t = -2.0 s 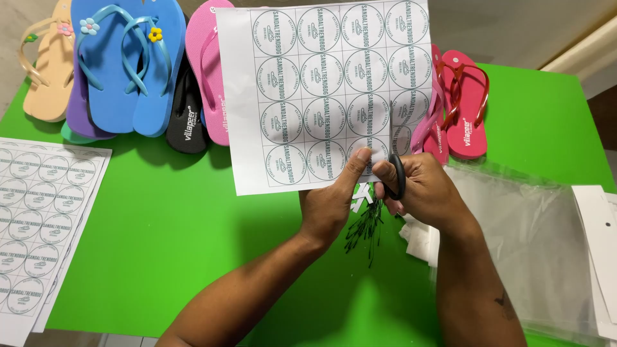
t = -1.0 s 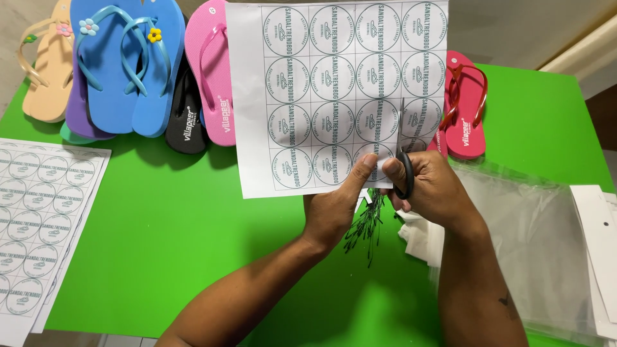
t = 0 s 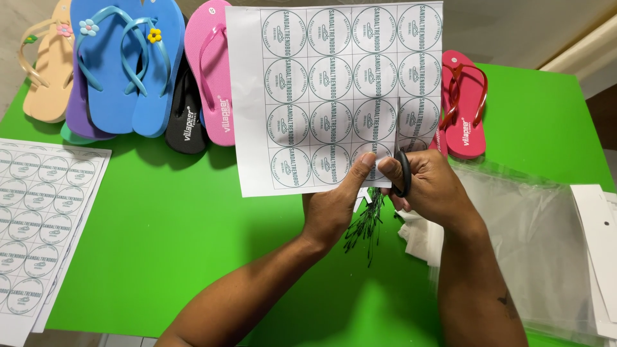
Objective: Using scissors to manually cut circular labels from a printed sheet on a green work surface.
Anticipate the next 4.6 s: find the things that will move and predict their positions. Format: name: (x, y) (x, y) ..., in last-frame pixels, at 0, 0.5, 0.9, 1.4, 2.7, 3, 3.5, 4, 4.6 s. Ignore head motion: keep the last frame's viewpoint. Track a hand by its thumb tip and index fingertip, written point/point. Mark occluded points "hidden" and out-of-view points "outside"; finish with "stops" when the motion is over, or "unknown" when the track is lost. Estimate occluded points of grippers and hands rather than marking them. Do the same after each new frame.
black-handled scissors: (399, 151) (408, 150) (433, 144) (403, 158) (376, 165) stops
printed sheet of round labels: (335, 98) (346, 91) (382, 80) (336, 96) (307, 122) (304, 125) stops
left hand: (369, 168)/(359, 144) (380, 170)/(351, 130) (224, 100)/(284, 66) (280, 100)/(273, 96) (280, 118)/(269, 98) stops
right hand: (381, 159)/(388, 196) (386, 157)/(395, 195) (411, 149)/(422, 192) (382, 174)/(398, 202) (360, 174)/(374, 210) (361, 173)/(374, 210) stops

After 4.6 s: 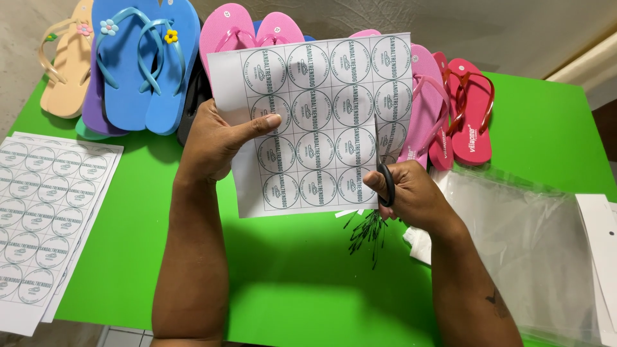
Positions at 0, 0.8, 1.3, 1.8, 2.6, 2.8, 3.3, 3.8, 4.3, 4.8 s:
printed sheet of round labels: (313, 125) (315, 133) (314, 133) (313, 131) (314, 136) (314, 136) (314, 136) (314, 135) (318, 141) (319, 142)
left hand: (291, 116)/(279, 98) (288, 129)/(278, 106) (288, 128)/(277, 107) (286, 127)/(277, 109) (291, 130)/(281, 111) (291, 131)/(281, 111) (290, 131)/(281, 112) (289, 129)/(280, 109) (296, 137)/(287, 114) (296, 139)/(287, 115)

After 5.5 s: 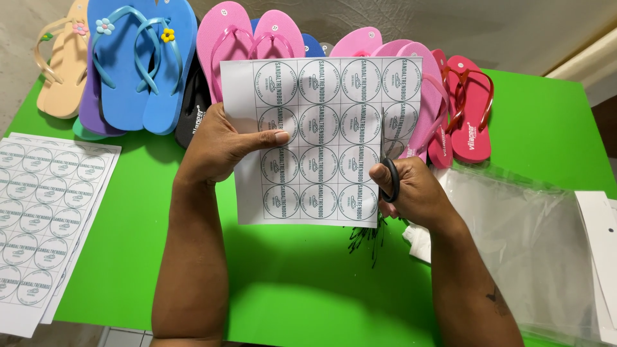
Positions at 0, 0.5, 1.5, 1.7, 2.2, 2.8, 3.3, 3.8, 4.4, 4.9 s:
printed sheet of round labels: (316, 141) (316, 141) (319, 147) (319, 146) (318, 147) (314, 150) (315, 158) stops

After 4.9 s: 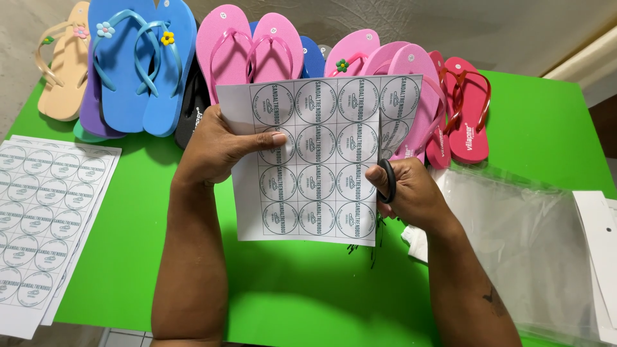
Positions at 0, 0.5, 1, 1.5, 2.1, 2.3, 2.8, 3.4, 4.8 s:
printed sheet of round labels: (310, 159) (310, 159) (312, 164) (311, 163) (311, 163) (311, 163) (310, 170) (310, 170) (310, 176)
left hand: (289, 140)/(281, 121) (290, 143)/(281, 124) (292, 147)/(284, 124) (293, 145)/(285, 123) (293, 146)/(285, 124) (293, 146)/(285, 123) (292, 152)/(285, 128) stops

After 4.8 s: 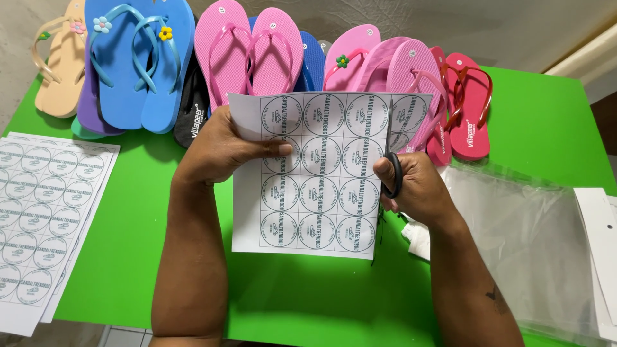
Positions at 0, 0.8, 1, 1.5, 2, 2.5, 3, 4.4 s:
black-handled scissors: (389, 153) (389, 153) (389, 153) (392, 152) (391, 151) (389, 151) (406, 140) (520, 138)
printed sheet of round labels: (310, 173) (310, 173) (310, 173) (310, 179) (311, 178) (308, 177) (273, 152) (230, 227)
paper strip of round labels: hidden hidden hidden hidden hidden (408, 125) (408, 125) (344, 249)
left hand: (292, 153)/(287, 125) (291, 153)/(288, 125) (292, 153)/(289, 125) (293, 158)/(291, 128) (292, 158)/(291, 128) (290, 156)/(289, 128) (257, 119)/(247, 99) (346, 227)/(351, 198)
right hand: (374, 160)/(389, 198) (374, 159)/(389, 199) (373, 159)/(389, 199) (375, 158)/(389, 199) (374, 156)/(387, 198) (372, 156)/(387, 198) (391, 139)/(381, 179) (524, 146)/(457, 180)

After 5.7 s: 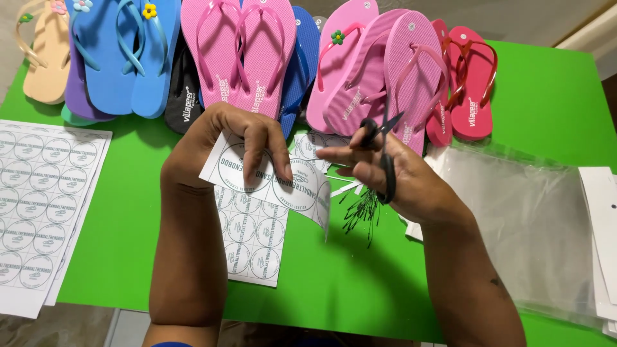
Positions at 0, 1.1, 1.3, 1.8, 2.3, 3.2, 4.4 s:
black-handled scissors: (385, 147) (442, 107) (444, 106) (442, 107) (413, 120) (426, 117) (358, 157)
paper strip of round labels: (270, 180) (352, 102) (350, 113) (351, 121) (333, 117) (331, 127) (288, 114)
left hand: (236, 174)/(248, 182) (352, 115)/(354, 109) (367, 139)/(374, 126) (369, 133)/(368, 141) (367, 128)/(370, 135) (373, 145)/(376, 145) (338, 98)/(341, 101)
right hand: (354, 167)/(353, 151) (392, 136)/(430, 108) (394, 134)/(431, 108) (396, 136)/(430, 109) (367, 149)/(401, 119) (380, 144)/(421, 119) (342, 162)/(344, 197)

